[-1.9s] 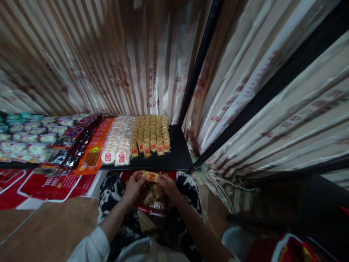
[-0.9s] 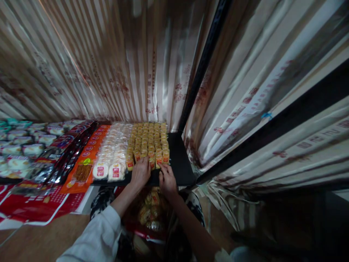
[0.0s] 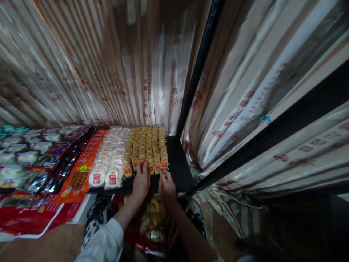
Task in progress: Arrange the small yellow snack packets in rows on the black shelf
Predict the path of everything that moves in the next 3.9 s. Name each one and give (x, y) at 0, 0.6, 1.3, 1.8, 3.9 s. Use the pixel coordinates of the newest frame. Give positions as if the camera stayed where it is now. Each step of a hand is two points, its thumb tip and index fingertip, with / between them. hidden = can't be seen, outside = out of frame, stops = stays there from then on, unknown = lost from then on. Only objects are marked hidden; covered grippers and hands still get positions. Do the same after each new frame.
left hand: (147, 172)/(147, 162) (148, 183)/(152, 171) (140, 178)/(140, 168) (142, 177)/(141, 167) (141, 203)/(143, 201)
right hand: (163, 180)/(158, 169) (162, 180)/(157, 168) (161, 180)/(158, 170) (162, 179)/(157, 170) (145, 206)/(144, 207)

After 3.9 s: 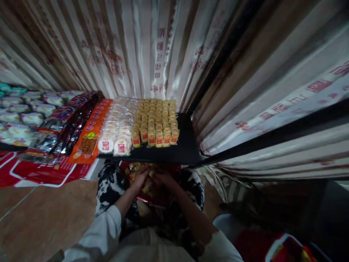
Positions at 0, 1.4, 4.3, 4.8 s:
left hand: (148, 170)/(150, 169) (142, 145)/(138, 142) (150, 201)/(153, 200) (137, 182)/(136, 183)
right hand: (152, 173)/(151, 173) (154, 150)/(150, 142) unknown

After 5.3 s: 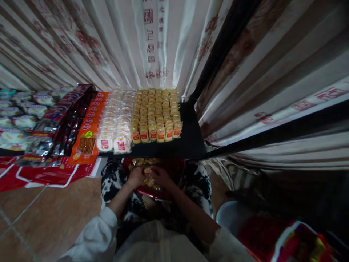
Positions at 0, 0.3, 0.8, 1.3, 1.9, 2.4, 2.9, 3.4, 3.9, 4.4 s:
small yellow snack packet with red label: (148, 171) (157, 172) (181, 137) (188, 100) (184, 95) (183, 96) (180, 97) stops
left hand: (147, 175)/(147, 169) (157, 177)/(160, 170) (180, 141)/(179, 126) (185, 100)/(191, 92) (185, 102)/(184, 103) (186, 102)/(184, 103) (195, 119)/(198, 115) (176, 186)/(182, 174) unknown
right hand: (150, 172)/(147, 170) (160, 168)/(158, 164) (185, 142)/(184, 132) (193, 101)/(195, 94) (186, 100)/(187, 94) (184, 101)/(183, 97) (195, 111)/(192, 106) (175, 165)/(168, 157) unknown

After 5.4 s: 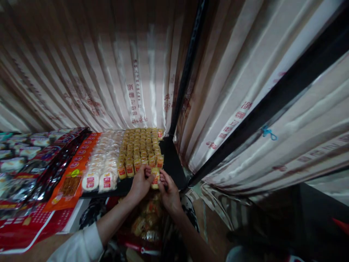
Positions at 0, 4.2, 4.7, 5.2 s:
small yellow snack packet with red label: (155, 178) (160, 137) stops
left hand: (153, 174)/(151, 170) (130, 218)/(129, 219) (129, 216)/(127, 213) (130, 217)/(130, 208)
right hand: (159, 181)/(159, 170) (134, 216)/(129, 211) (133, 213)/(129, 210) (142, 213)/(137, 200)

